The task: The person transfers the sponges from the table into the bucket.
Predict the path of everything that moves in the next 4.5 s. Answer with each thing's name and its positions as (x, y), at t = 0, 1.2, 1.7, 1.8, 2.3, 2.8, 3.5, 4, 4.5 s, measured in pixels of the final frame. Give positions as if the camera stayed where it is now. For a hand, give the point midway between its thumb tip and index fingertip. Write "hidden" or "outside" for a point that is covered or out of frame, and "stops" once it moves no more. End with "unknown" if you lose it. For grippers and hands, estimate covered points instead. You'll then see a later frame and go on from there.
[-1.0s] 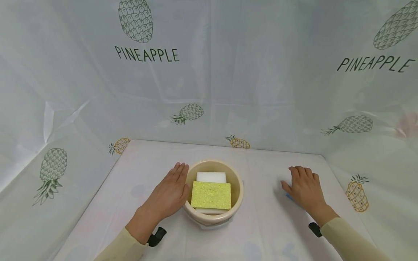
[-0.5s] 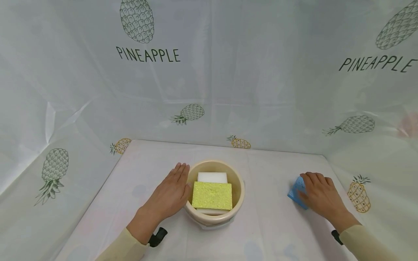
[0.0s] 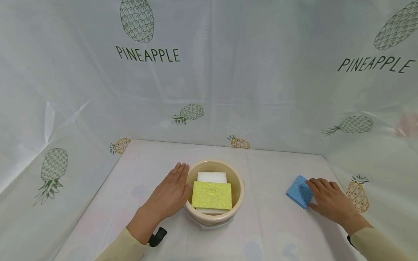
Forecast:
blue sponge: (302, 192) (296, 185) (295, 185) (296, 185) (287, 173) (272, 165) (230, 160) (213, 180) (213, 181)
right hand: (313, 197) (310, 189) (308, 189) (308, 190) (303, 179) (287, 170) (245, 166) (224, 182) (224, 183)

